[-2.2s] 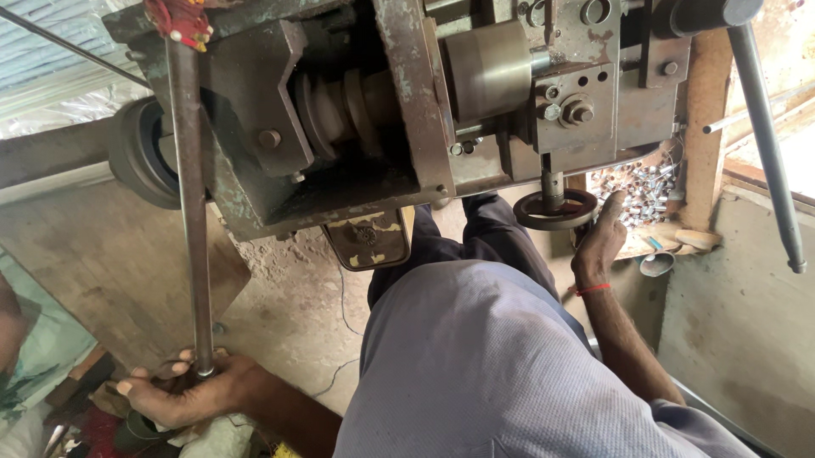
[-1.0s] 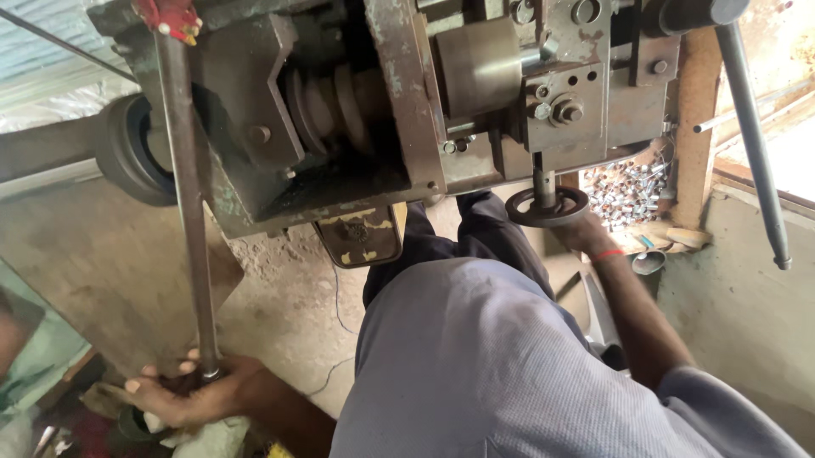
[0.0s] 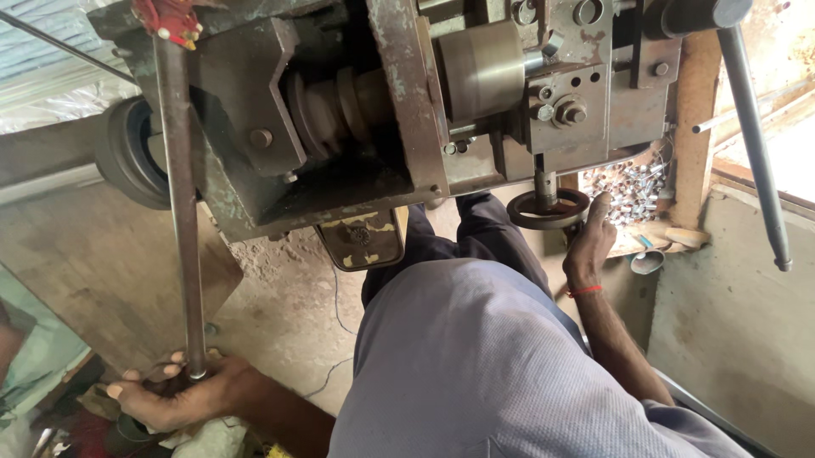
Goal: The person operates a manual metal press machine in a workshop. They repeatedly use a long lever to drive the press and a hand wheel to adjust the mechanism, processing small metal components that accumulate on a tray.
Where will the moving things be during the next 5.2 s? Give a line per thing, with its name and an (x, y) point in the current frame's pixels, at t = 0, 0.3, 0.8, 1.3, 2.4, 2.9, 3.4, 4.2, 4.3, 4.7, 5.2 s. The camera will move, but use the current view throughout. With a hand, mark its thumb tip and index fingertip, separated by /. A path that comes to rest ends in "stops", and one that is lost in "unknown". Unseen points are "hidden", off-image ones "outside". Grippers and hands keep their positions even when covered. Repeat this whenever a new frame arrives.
right hand: (611, 194)/(568, 203) (611, 193)/(569, 201) (495, 218)/(495, 219) (520, 212)/(522, 208) (603, 199)/(563, 198) (612, 197)/(567, 212) (566, 208)/(553, 206) (566, 233)/(552, 226) (548, 211)/(542, 204) (590, 203)/(561, 203) (609, 196)/(570, 204)

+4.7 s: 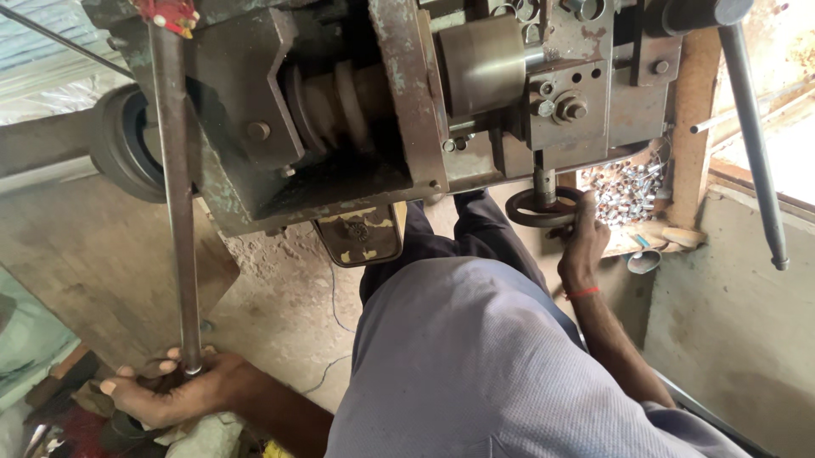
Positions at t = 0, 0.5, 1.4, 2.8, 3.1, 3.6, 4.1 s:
left hand: (170, 353)/(116, 390) (173, 350)/(120, 383) (174, 350)/(115, 381) (172, 342)/(110, 376) (180, 344)/(122, 375) (163, 344)/(99, 374) (172, 345)/(115, 378)
right hand: (593, 200)/(563, 199) (611, 193)/(571, 201) (520, 225)/(515, 216) (613, 199)/(577, 233) (563, 218)/(545, 237) (528, 247)/(520, 253) (508, 227)/(507, 226)

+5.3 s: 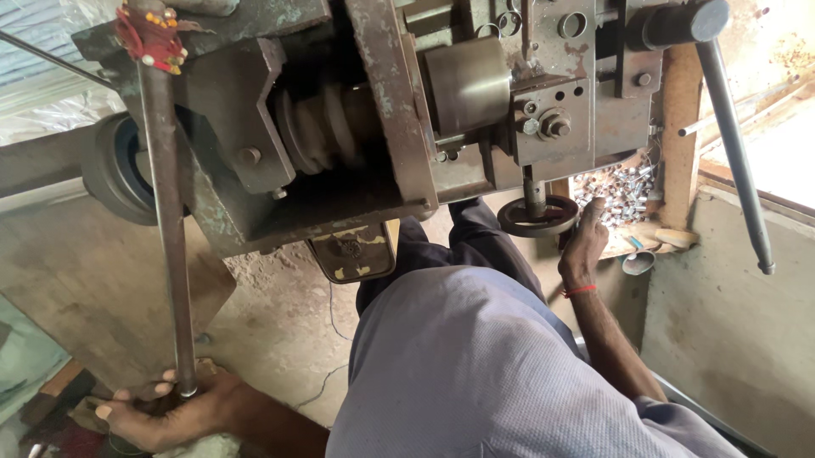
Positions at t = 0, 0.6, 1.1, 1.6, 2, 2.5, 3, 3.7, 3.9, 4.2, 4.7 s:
right hand: (607, 197)/(565, 225) (554, 242)/(538, 247) (491, 228)/(501, 228) (528, 232)/(516, 251) (599, 208)/(563, 241) (532, 227)/(529, 251) (518, 251)/(510, 252) (554, 219)/(540, 209) (510, 234)/(508, 248) (594, 207)/(556, 212) (595, 198)/(561, 224)

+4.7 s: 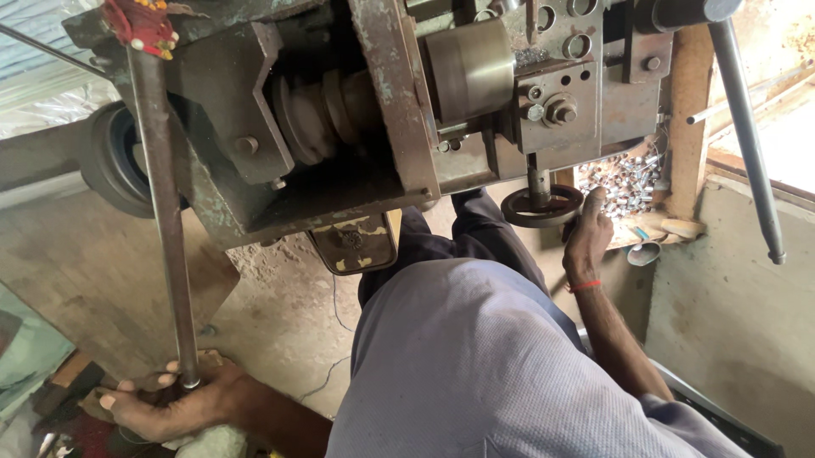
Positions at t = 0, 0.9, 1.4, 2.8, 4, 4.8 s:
long metal lever with red cloth: (167, 212) (175, 207) (167, 211) (179, 236) (174, 221) (168, 212)
round metal hand wheel: (541, 205) (540, 203) (540, 207) (539, 223) (549, 210) (544, 207)
left hand: (171, 369)/(127, 399) (189, 360)/(138, 396) (166, 361)/(110, 397) (152, 381)/(97, 418) (148, 372)/(94, 409) (143, 370)/(93, 402)
right hand: (603, 189)/(568, 216) (543, 213)/(531, 200) (535, 210)/(530, 201) (558, 241)/(552, 242) (591, 204)/(558, 207) (607, 199)/(570, 217)

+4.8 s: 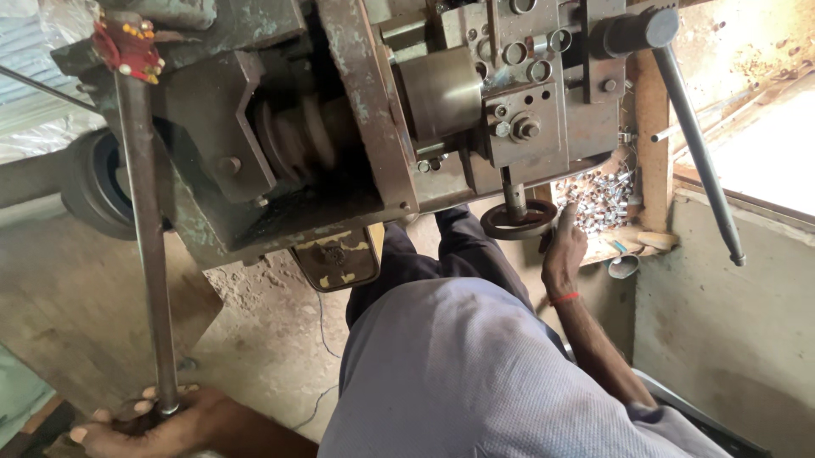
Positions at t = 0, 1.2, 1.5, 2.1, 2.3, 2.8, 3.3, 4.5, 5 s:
left hand: (123, 398)/(70, 433) (142, 392)/(78, 427) (147, 388)/(82, 429) (145, 389)/(87, 427) (146, 390)/(87, 428) (151, 390)/(93, 429) (169, 385)/(111, 425) (131, 398)/(72, 426) (148, 402)/(91, 431)
right hand: (575, 208)/(544, 227) (529, 236)/(523, 224) (497, 240)/(494, 250) (573, 204)/(536, 221) (574, 198)/(542, 228) (507, 215)/(502, 211) (512, 225)/(500, 214) (586, 209)/(549, 233) (554, 220)/(531, 228)

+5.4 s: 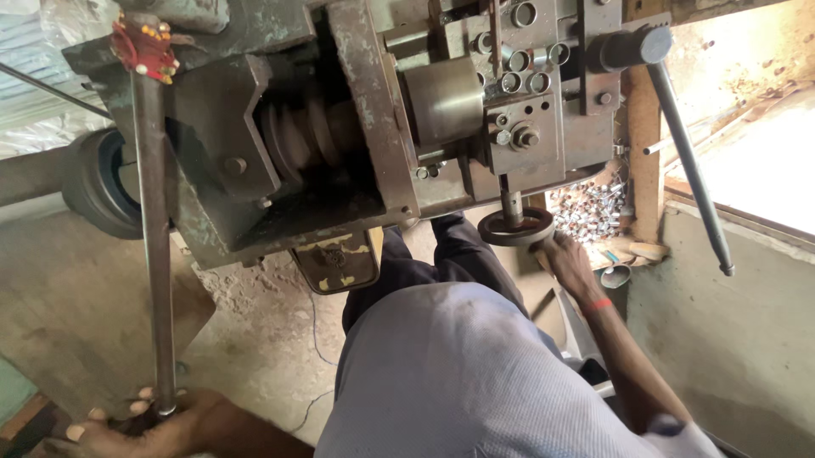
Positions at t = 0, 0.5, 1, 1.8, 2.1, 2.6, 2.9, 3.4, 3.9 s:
long metal lever with red cloth: (157, 239) (165, 240) (159, 239) (162, 236) (173, 236) (171, 239) (158, 241) stops
left hand: (139, 398)/(89, 424) (150, 389)/(82, 430) (136, 390)/(76, 422) (136, 388)/(76, 418) (149, 385)/(91, 417) (142, 385)/(84, 420) (143, 396)/(81, 425) (143, 390)/(84, 420) (134, 384)/(68, 421)
right hand: (534, 240)/(524, 241) (501, 239)/(495, 229) (489, 247)/(488, 249) (574, 218)/(536, 237) (531, 240)/(519, 244) (509, 263)/(502, 274) (507, 240)/(491, 228) (496, 240)/(494, 231) (565, 219)/(527, 225)

